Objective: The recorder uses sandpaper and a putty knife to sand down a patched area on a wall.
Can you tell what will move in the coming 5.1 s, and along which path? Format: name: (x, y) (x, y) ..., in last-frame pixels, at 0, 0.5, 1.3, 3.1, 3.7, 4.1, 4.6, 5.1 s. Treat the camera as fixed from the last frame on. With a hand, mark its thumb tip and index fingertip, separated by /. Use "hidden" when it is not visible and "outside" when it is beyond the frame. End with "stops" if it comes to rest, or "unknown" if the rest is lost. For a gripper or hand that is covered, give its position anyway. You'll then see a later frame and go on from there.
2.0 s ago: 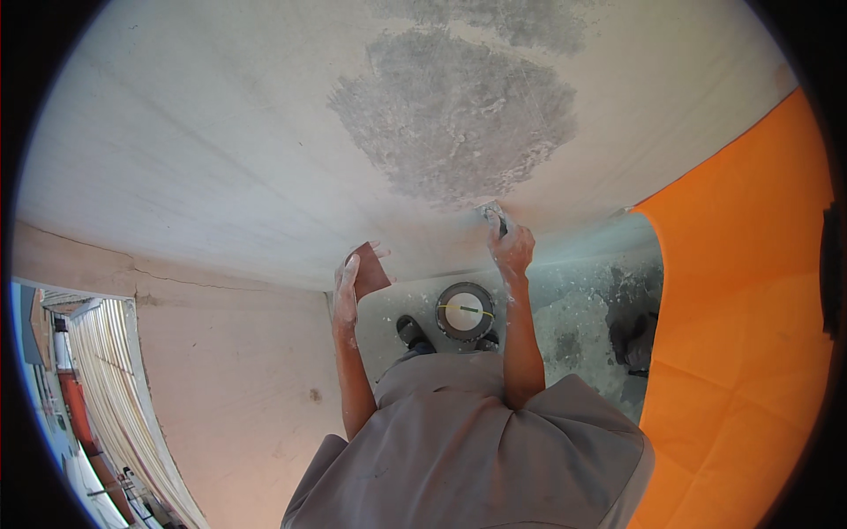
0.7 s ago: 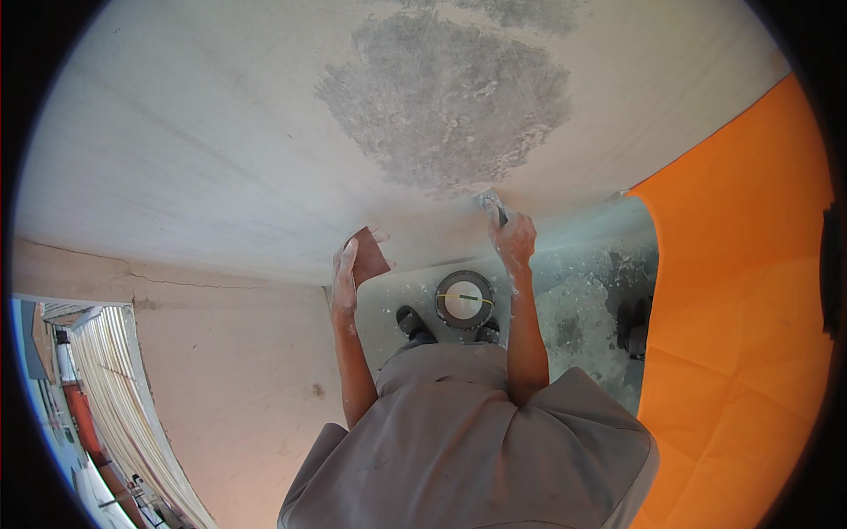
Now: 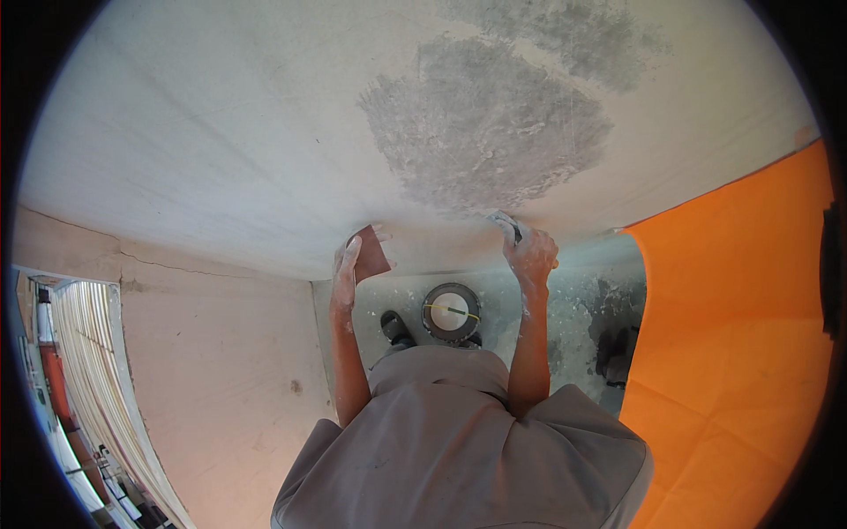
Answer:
reddish-brown sandpaper sheet: (369, 254) (371, 249) (377, 248) (380, 261) (365, 270) (369, 280) (362, 270) (374, 284)
putty knife with wooden handle: (511, 230) (492, 237) (490, 247) (509, 235) (479, 252) (510, 242) (507, 232) (503, 250)
left hand: (355, 236)/(376, 228) (357, 229)/(383, 223) (364, 228)/(391, 222) (366, 242)/(389, 233) (349, 252)/(373, 243) (352, 261)/(377, 250) (345, 252)/(369, 242) (357, 266)/(380, 256)
right hand: (505, 230)/(520, 231) (488, 228)/(485, 253) (503, 226)/(492, 255) (499, 231)/(509, 243) (496, 227)/(486, 254) (503, 237)/(512, 248) (497, 225)/(505, 238) (504, 233)/(498, 260)

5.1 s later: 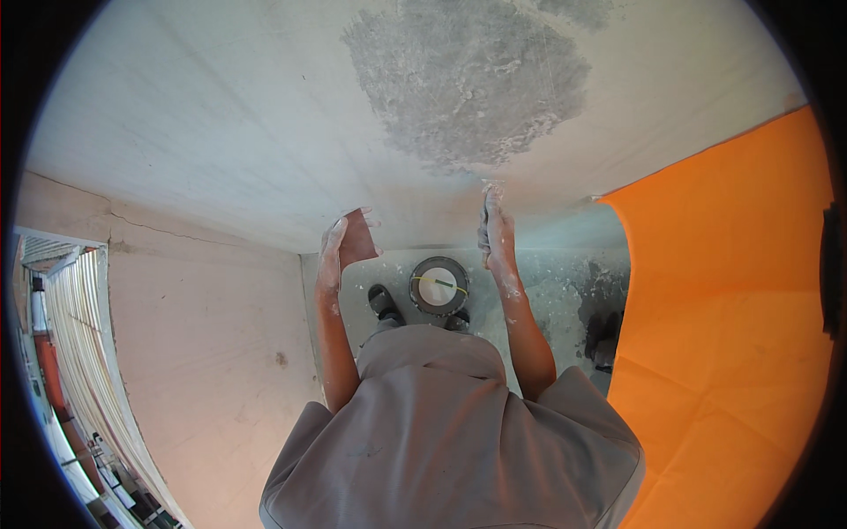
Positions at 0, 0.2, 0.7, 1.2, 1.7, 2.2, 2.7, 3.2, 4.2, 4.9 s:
reddish-brown sandpaper sheet: (357, 238) (353, 247) (353, 243) (354, 254) (344, 257) (342, 270) (354, 274) (360, 277) (352, 278) (365, 263)
putty knife with wooden handle: (488, 212) (503, 196) (497, 192) (490, 199) (497, 190) (470, 204) (495, 188) (468, 206) (492, 192) (508, 190)
left hand: (340, 218)/(365, 211) (341, 228)/(364, 220) (337, 224)/(360, 216) (337, 234)/(361, 224) (327, 237)/(352, 229) (323, 252)/(347, 241) (340, 256)/(361, 246) (349, 258)/(367, 250) (337, 262)/(355, 254) (352, 244)/(373, 239)
right hand: (489, 195)/(483, 222) (494, 192)/(505, 204) (488, 182)/(495, 197) (486, 191)/(487, 208) (490, 182)/(501, 194) (484, 177)/(475, 209) (486, 184)/(501, 196) (480, 180)/(471, 208) (479, 187)/(488, 207) (500, 188)/(514, 199)

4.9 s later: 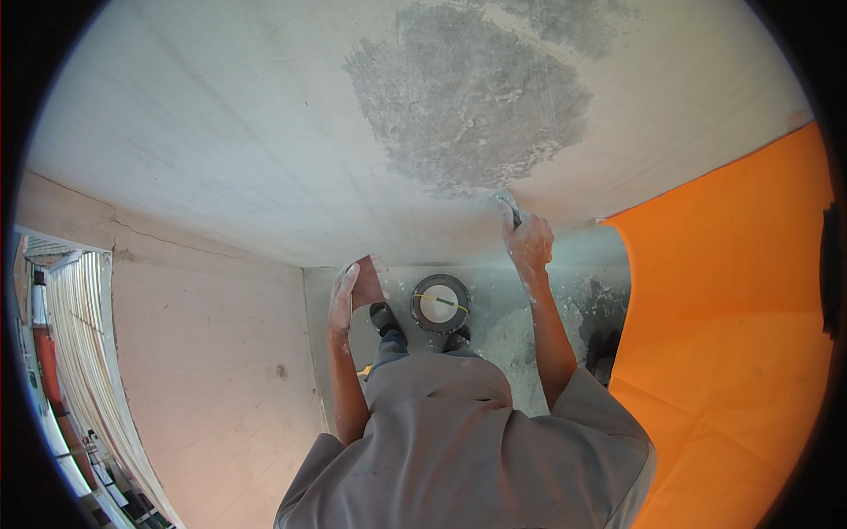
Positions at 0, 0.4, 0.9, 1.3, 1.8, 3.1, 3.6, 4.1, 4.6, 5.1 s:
reddish-brown sandpaper sheet: (367, 283) (353, 272) (353, 259) (353, 277) (349, 283) (351, 284) (353, 294) (356, 294) (349, 287) (360, 293)
putty knife with wooden handle: (511, 212) (508, 211) (493, 223) (491, 221) (504, 213) (508, 214) (468, 230) (500, 212) (475, 222) (497, 213)
left hand: (354, 264)/(375, 259) (342, 253)/(363, 247) (341, 241)/(362, 236) (339, 259)/(361, 254) (337, 263)/(359, 258) (336, 266)/(354, 260) (339, 276)/(360, 270) (342, 279)/(362, 271) (336, 268)/(356, 261) (351, 271)/(371, 268)
right hand: (502, 210)/(516, 220) (501, 208)/(516, 216) (486, 213)/(486, 238) (486, 213)/(484, 242) (496, 209)/(510, 221) (495, 207)/(507, 223) (486, 202)/(473, 231) (488, 208)/(504, 220) (480, 202)/(477, 232) (487, 207)/(499, 225)

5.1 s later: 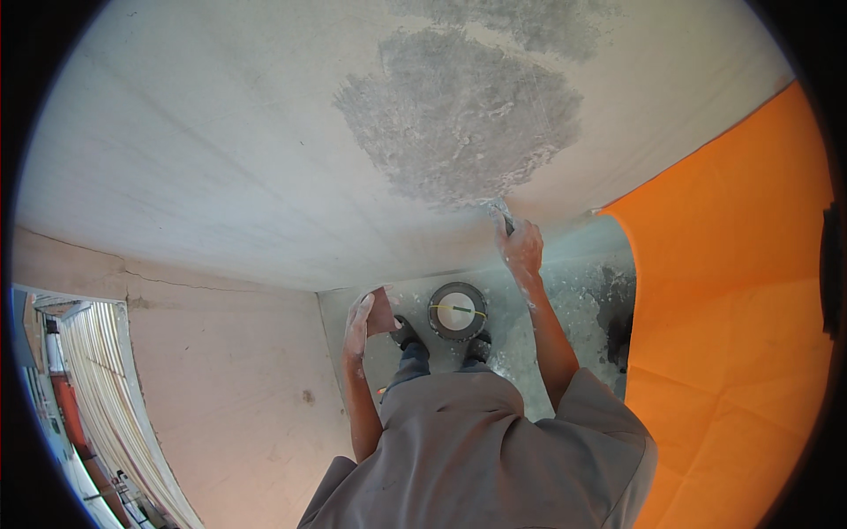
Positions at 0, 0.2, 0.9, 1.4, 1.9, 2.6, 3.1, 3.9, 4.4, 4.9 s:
reddish-brown sandpaper sheet: (380, 313) (377, 306) (377, 312) (370, 311) (367, 305) (373, 310) (379, 311) (392, 306) (405, 316) (396, 291)
putty knife with wooden handle: (504, 220) (512, 218) (500, 219) (502, 219) (476, 237) (496, 222) (500, 230) (486, 227) (463, 226) (465, 226)
left hand: (369, 293)/(387, 287) (366, 288)/(384, 282) (365, 295)/(383, 289) (357, 293)/(372, 284) (351, 285)/(368, 277) (356, 294)/(375, 287) (364, 292)/(384, 286) (381, 286)/(402, 283) (398, 293)/(418, 292) (393, 267)/(411, 266)
right hand: (494, 215)/(507, 230) (499, 214)/(516, 228) (498, 212)/(498, 236) (494, 218)/(509, 228) (482, 212)/(481, 243) (485, 213)/(493, 236) (494, 228)/(494, 246) (482, 219)/(478, 241) (472, 226)/(457, 247) (468, 225)/(464, 224)

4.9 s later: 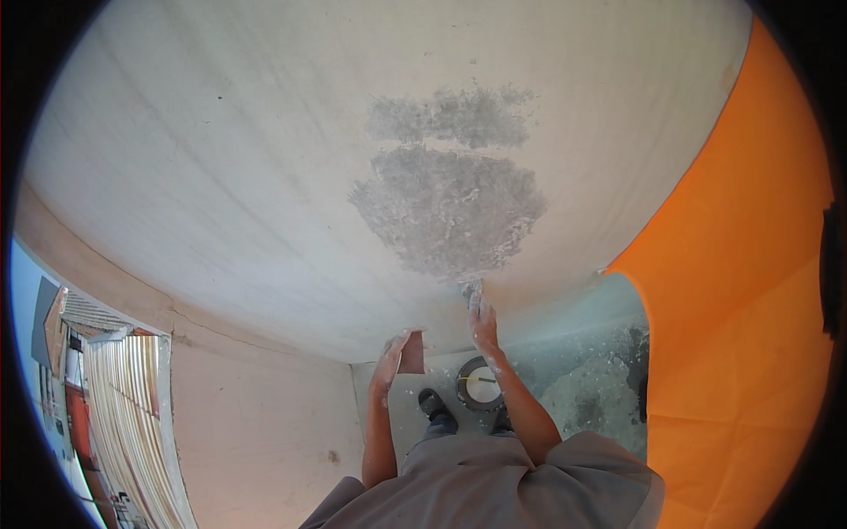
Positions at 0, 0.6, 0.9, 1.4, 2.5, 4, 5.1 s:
reddish-brown sandpaper sheet: (410, 353) (422, 388) (410, 404) (396, 400) (408, 383) (406, 363) (403, 379)
putty knife with wooden handle: (474, 296) (479, 295) (488, 291) (482, 294) (478, 293) (490, 289) (493, 288)
left hand: (407, 331)/(425, 332) (414, 364)/(434, 366) (395, 386)/(415, 383) (378, 382)/(398, 376) (395, 361)/(415, 359) (384, 339)/(421, 328) (379, 354)/(417, 342)
right hand: (475, 295)/(473, 295) (480, 291)/(483, 292) (485, 289)/(489, 287) (477, 283)/(472, 299) (475, 286)/(476, 292) (485, 286)/(497, 294) (488, 284)/(495, 288)

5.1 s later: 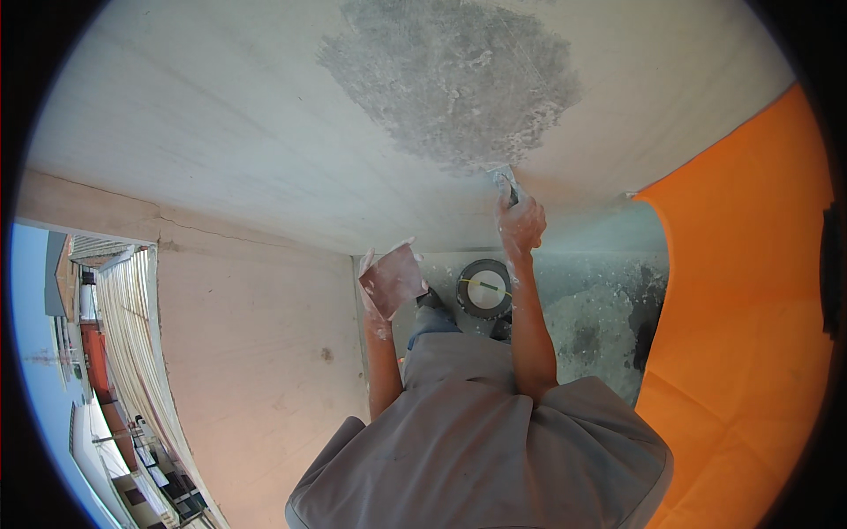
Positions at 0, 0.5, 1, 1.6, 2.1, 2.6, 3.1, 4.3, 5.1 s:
reddish-brown sandpaper sheet: (393, 280) (377, 276) (386, 292) (381, 290) (383, 267) (364, 296) (364, 316) (354, 313) (388, 294)
putty knife with wooden handle: (508, 189) (479, 206) (492, 195) (505, 190) (479, 201) (462, 201) (489, 191) (458, 203) (487, 200)
left hand: (369, 250)/(413, 239) (355, 244)/(399, 231) (362, 263)/(404, 251) (360, 259)/(399, 249) (361, 238)/(404, 228) (338, 268)/(379, 256) (338, 291)/(374, 276) (329, 292)/(362, 277) (366, 265)/(402, 257)
right hand: (503, 183)/(510, 190) (491, 184)/(477, 207) (494, 189)/(493, 200) (499, 186)/(512, 195) (487, 177)/(475, 205) (487, 174)/(461, 194) (488, 177)/(480, 201) (486, 176)/(467, 200) (490, 187)/(479, 210)

